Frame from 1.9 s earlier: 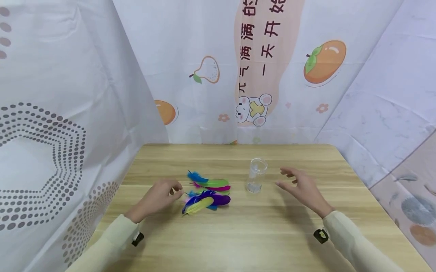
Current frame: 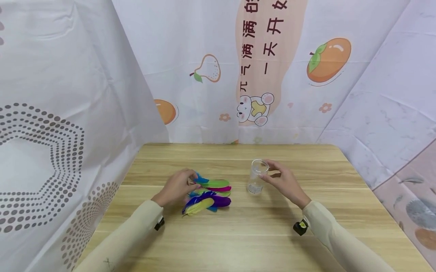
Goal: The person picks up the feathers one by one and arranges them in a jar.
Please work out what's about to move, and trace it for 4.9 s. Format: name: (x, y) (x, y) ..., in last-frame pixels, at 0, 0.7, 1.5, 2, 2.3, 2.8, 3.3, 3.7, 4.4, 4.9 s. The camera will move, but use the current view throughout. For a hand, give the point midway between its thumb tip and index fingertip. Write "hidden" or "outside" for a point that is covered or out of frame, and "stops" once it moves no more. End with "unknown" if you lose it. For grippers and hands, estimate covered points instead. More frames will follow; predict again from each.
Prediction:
light blue feather: (202, 179) (201, 180) (198, 172) (194, 171) (195, 172) (199, 169) (204, 164) (207, 162) (215, 159) (227, 154)
left hand: (196, 186) (200, 183) (196, 175) (194, 170) (194, 167) (198, 164) (202, 160) (206, 159) (214, 154) (226, 150)

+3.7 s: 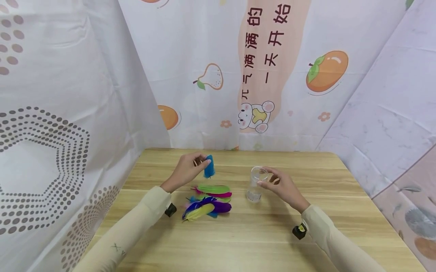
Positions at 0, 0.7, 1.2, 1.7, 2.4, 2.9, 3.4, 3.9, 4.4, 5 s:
light blue feather: (209, 167) (217, 164) (229, 159) (240, 158) (256, 155) (261, 164) (262, 168) (261, 173) (258, 178) (255, 191)
left hand: (207, 163) (216, 159) (228, 155) (240, 152) (256, 150) (263, 158) (265, 163) (265, 169) (262, 173) (259, 175)

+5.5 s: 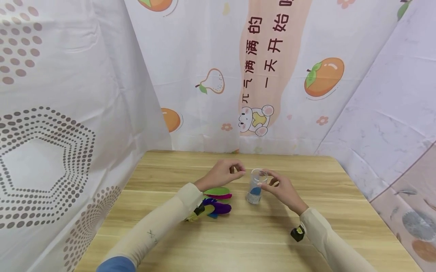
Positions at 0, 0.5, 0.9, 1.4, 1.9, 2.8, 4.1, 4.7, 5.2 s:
dark blue feather: (206, 202) (206, 202) (206, 202) (206, 202) (206, 202) (200, 202) (197, 193) (200, 193) (204, 189)
purple feather: (219, 209) (219, 209) (219, 209) (219, 209) (219, 209) (219, 209) (216, 190) (216, 207) (216, 207)
left hand: (244, 175) (230, 181) (221, 188) (211, 196) (206, 202) (204, 198) (203, 186) (203, 183) (203, 180)

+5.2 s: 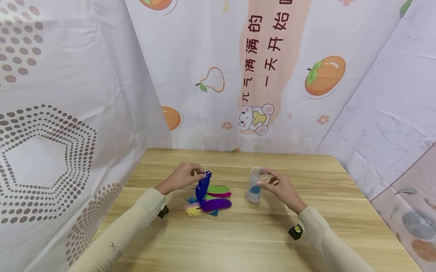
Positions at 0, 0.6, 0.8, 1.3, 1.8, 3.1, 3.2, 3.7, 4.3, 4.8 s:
dark blue feather: (202, 187) (204, 182) (207, 180) (213, 175) (221, 170) (249, 157) (251, 156) (256, 160) (258, 172) (258, 177)
left hand: (203, 178) (205, 172) (207, 170) (212, 165) (221, 159) (248, 144) (250, 144) (253, 149) (257, 163) (258, 170)

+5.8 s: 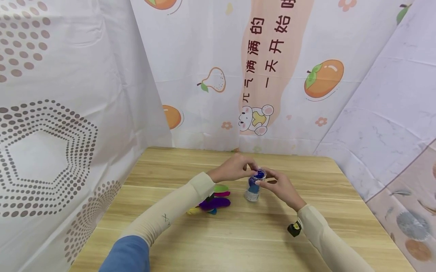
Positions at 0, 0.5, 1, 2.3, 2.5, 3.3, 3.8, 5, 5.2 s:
purple feather: (215, 203) (215, 203) (215, 203) (215, 203) (215, 203) (214, 202) (216, 197) (215, 176) (215, 172)
left hand: (257, 174) (250, 171) (231, 173) (211, 203) (211, 205) (211, 203) (213, 198) (211, 182) (211, 178)

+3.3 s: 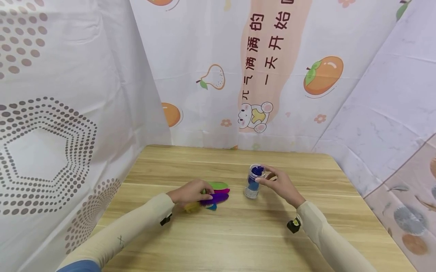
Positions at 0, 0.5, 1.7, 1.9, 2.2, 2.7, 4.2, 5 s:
purple feather: (214, 199) (215, 194) (215, 174) (215, 170) (216, 166) (220, 161) (245, 153) (258, 154)
left hand: (211, 200) (212, 195) (210, 180) (211, 176) (212, 171) (216, 165) (241, 158) (255, 159)

